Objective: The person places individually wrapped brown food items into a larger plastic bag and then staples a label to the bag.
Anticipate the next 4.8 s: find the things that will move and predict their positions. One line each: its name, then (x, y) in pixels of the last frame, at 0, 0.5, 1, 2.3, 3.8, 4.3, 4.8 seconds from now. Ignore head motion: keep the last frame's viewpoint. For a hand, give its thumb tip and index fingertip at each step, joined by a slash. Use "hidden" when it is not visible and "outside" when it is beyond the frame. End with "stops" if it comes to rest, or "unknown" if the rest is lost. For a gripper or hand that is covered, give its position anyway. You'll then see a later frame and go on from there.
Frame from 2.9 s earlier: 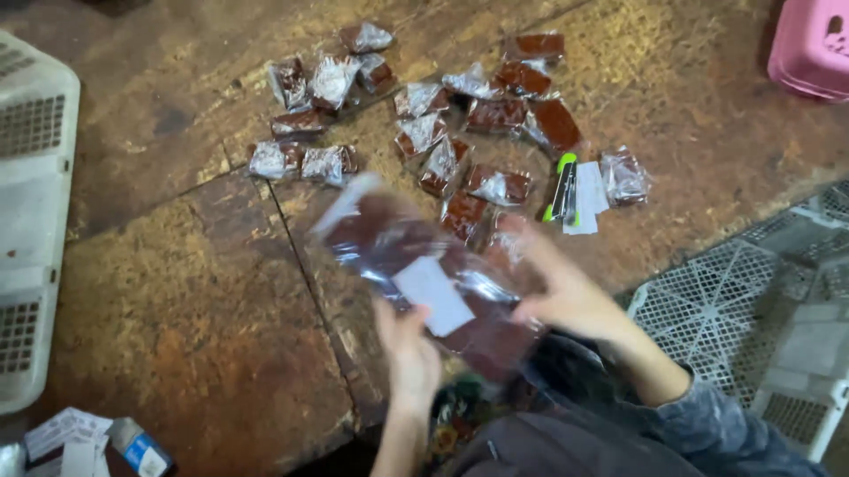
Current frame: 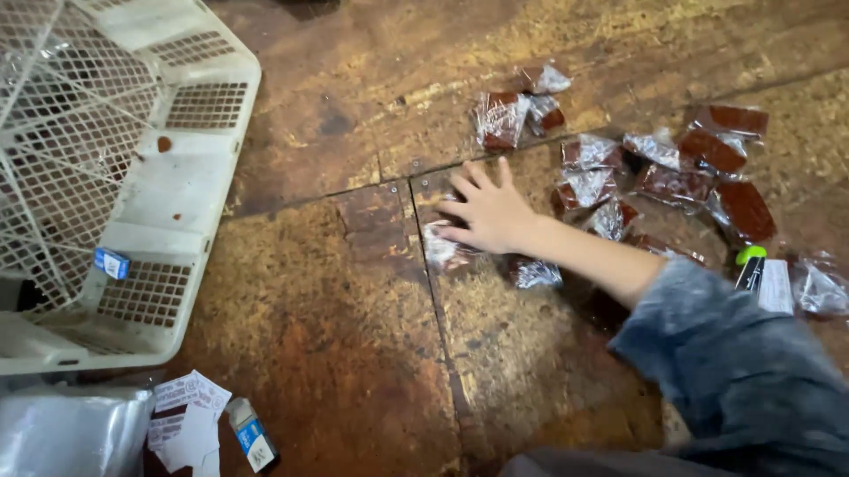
clear plastic bag: hidden hidden (324, 328) (391, 323) (437, 318) (489, 293) (470, 301)
empty clear plastic bag: hidden hidden (300, 351) (357, 323) stops
wrapped brown food block: (447, 245) (467, 254) (467, 254) (524, 308) (600, 365) (609, 367) (592, 363)
wrapped brown food block: (537, 211) (537, 211) hidden hidden (677, 376) hidden hidden
right hand: (438, 236)/(439, 209) (417, 156)/(449, 124) (505, 315)/(487, 264) (522, 340)/(529, 318) (617, 391)/(611, 375) (635, 399)/(639, 385) (611, 384)/(611, 365)

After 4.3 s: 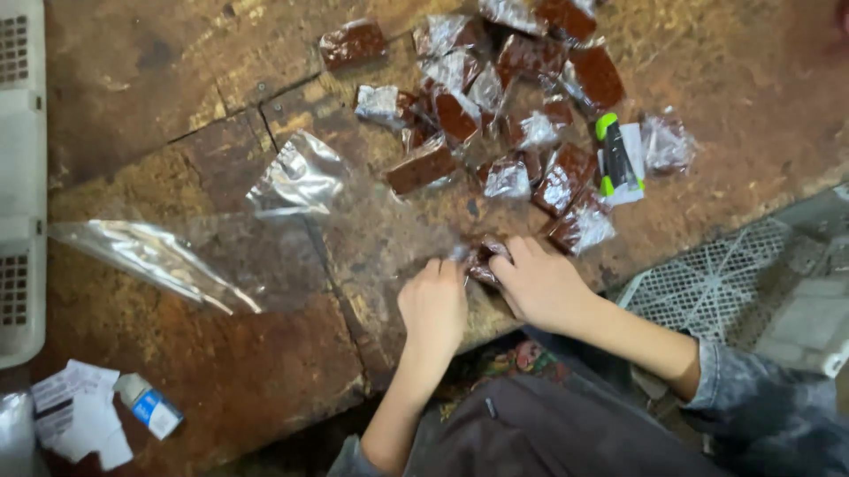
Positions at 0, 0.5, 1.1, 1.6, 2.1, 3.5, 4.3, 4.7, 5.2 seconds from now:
clear plastic bag: (352, 212) (330, 224) (344, 224) (337, 223) (342, 239) (326, 183) (321, 187) (327, 199) (321, 217)
wrapped brown food block: (421, 167) (421, 167) (421, 167) (421, 167) (421, 167) (484, 192) (472, 280) (446, 267) (396, 236)
wrapped brown food block: (507, 178) (507, 178) (507, 178) (507, 178) (507, 178) (503, 211) (484, 285) (450, 280) hidden
wrapped brown food block: (486, 261) (468, 260) (471, 259) (484, 261) (484, 303) (385, 240) (376, 226) (389, 241) (352, 235)
left hand: (466, 277)/(455, 283) (404, 311)/(397, 339) (441, 300)/(441, 273) (437, 317)/(440, 302) (431, 325)/(441, 277) (398, 274)/(395, 237) (403, 271)/(398, 252) (410, 297)/(423, 268) (414, 293)/(419, 262)
right hand: (505, 284)/(507, 270) (480, 275)/(478, 257) (483, 281)/(464, 249) (488, 284)/(477, 254) (480, 301)/(443, 291) (498, 213)/(504, 191) (488, 313)/(466, 285) (444, 248)/(436, 234) (404, 262)/(425, 251)

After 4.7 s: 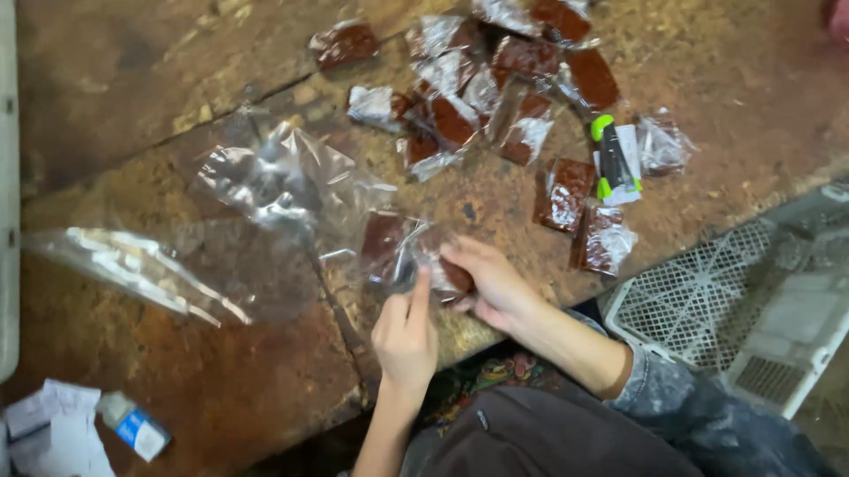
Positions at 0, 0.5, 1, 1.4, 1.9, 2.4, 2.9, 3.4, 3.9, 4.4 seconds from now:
clear plastic bag: (325, 205) (318, 223) (275, 215) (275, 215) (281, 205) (348, 186) (319, 188) (323, 176) (317, 170) (338, 184)
wrapped brown food block: (447, 272) (394, 241) (373, 244) (373, 244) (377, 229) (381, 214) (337, 205) (339, 202) (331, 186) hidden
wrapped brown food block: (564, 193) (564, 193) (486, 212) (493, 196) (430, 292) (428, 258) (377, 231) (380, 230) (365, 219) hidden
wrapped brown food block: (451, 118) (451, 118) (441, 116) (440, 202) (438, 307) (433, 276) hidden hidden hidden hidden
wrapped brown food block: (426, 152) (426, 152) (426, 152) (426, 152) (426, 152) (426, 152) (426, 152) (486, 146) (487, 215) (450, 256)
wrapped brown food block: (527, 129) (527, 129) (527, 129) (527, 129) (527, 129) (527, 129) (527, 129) (515, 166) (503, 207) (458, 269)
wrapped brown food block: (389, 246) (350, 240) (324, 239) (324, 239) (328, 236) (348, 182) (303, 177) (307, 166) (301, 158) hidden
left hand: (410, 303)/(423, 273) (413, 298)/(419, 267) (474, 161)/(455, 111) (448, 181)/(412, 133) (400, 257)/(380, 229) (393, 287)/(413, 261) (391, 281)/(377, 256) (380, 283)/(371, 232) (393, 251)/(388, 237) (425, 274)/(432, 248)
right hand: (444, 251)/(435, 237) (403, 267)/(424, 255) (491, 226)/(498, 170) (490, 219)/(494, 181) (423, 296)/(409, 266) (431, 266)/(426, 232) (431, 276)/(403, 256) (491, 160)/(487, 142) (491, 236)/(468, 193) (439, 236)/(438, 209)

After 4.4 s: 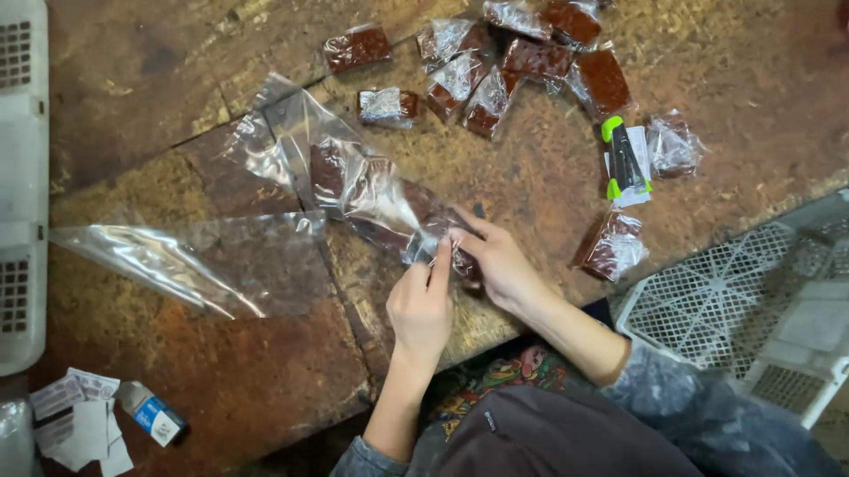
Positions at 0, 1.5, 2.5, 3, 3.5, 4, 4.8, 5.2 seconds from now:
clear plastic bag: (352, 183) (308, 191) (311, 191) (330, 181) (336, 178) (297, 184) (304, 186) (311, 183)
wrapped brown food block: (356, 49) (358, 40) (491, 211) (462, 220) (432, 230) (384, 228) (389, 226) hidden
wrapped brown food block: (387, 105) (385, 66) (499, 227) hidden hidden hidden hidden hidden
wrapped brown food block: (460, 254) (391, 242) hidden hidden hidden hidden hidden hidden
wrapped brown food block: (455, 83) (455, 83) (455, 83) (455, 83) (455, 83) (455, 83) (479, 194) (447, 206)
wrapped brown food block: (491, 101) (491, 101) (491, 101) (491, 101) (491, 101) (447, 93) (496, 203) hidden
left hand: (436, 271)/(443, 246) (354, 69)/(355, 9) (400, 253)/(382, 217) (438, 254)/(432, 227) (410, 265)/(420, 243) (450, 228)/(466, 218) (408, 257)/(382, 218) (424, 256)/(415, 228)
right hand: (449, 235)/(449, 208) (488, 156)/(469, 134) (491, 235)/(477, 202) (431, 243)/(425, 220) (418, 256)/(442, 205) (447, 141)/(434, 89) (484, 242)/(460, 198) (425, 250)/(420, 227)

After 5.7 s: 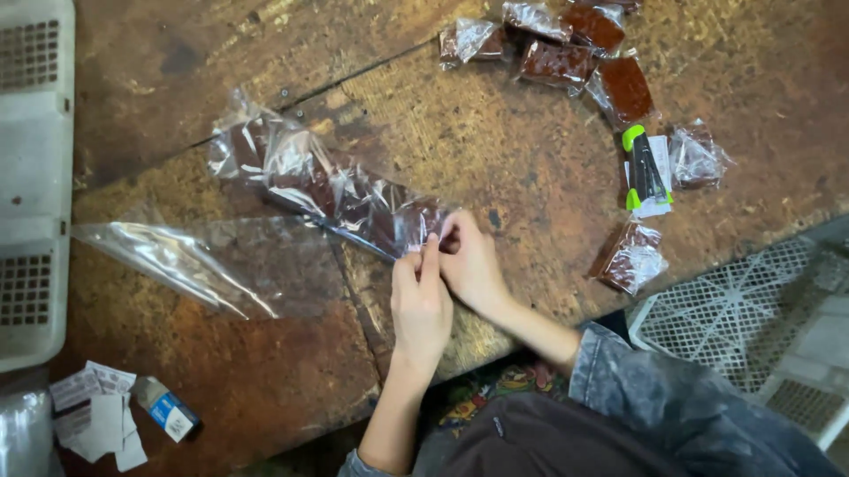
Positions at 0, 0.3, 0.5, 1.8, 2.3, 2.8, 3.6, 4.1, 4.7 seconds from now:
clear plastic bag: (332, 186) (315, 176) (343, 191) (339, 182) (370, 181) (373, 169) (379, 173) (371, 176) (365, 174)
white paper label: (661, 160) (661, 160) (661, 160) (661, 160) (661, 160) (661, 160) (661, 160) (658, 168) (568, 270)
wrapped brown food block: (424, 223) (409, 208) (411, 210) (425, 222) (450, 237) (529, 216) (544, 176) stops
wrapped brown food block: hidden hidden hidden (431, 240) (461, 246) (533, 233) (574, 192) stops
left hand: (423, 263)/(429, 239) (424, 232)/(423, 228) (454, 257)/(457, 253) (412, 258)/(394, 233) (419, 250)/(407, 220) (440, 204)/(421, 166) (460, 265)/(496, 236) (441, 272)/(482, 243) (459, 258)/(469, 234)
right hand: (424, 245)/(441, 231) (430, 242)/(426, 243) (437, 251)/(430, 239) (413, 231)/(416, 185) (441, 256)/(458, 212) (533, 233)/(555, 205) (665, 158)/(656, 137) (657, 159)/(656, 140) (589, 245)/(581, 236)

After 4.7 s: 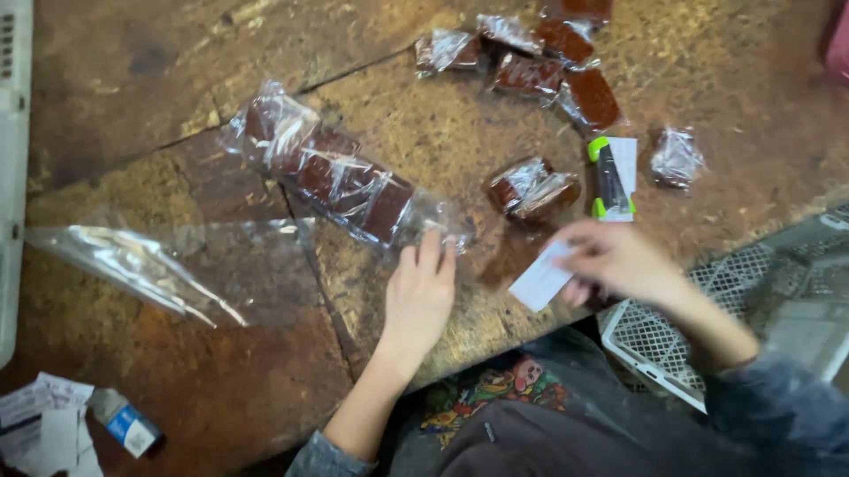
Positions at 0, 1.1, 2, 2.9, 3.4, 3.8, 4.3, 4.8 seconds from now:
clear plastic bag: (342, 179) (355, 201) (359, 201) (461, 211) (428, 219) (442, 228) (456, 220) (472, 240)
white paper label: (544, 276) (434, 217) (369, 210) (468, 255) hidden hidden hidden hidden
left hand: (436, 264)/(446, 240) (489, 300)/(502, 285) (427, 279)/(410, 227) (448, 212)/(430, 207) (406, 196)/(370, 186) (465, 253)/(437, 220) (472, 250)/(465, 235) (443, 253)/(456, 223)
right hand: (564, 250)/(557, 241) (439, 235)/(449, 241) (449, 290)/(432, 236) (525, 149)/(499, 142) (410, 244)/(420, 235) (458, 218)/(444, 214) (490, 238)/(466, 219) (507, 250)/(472, 220)

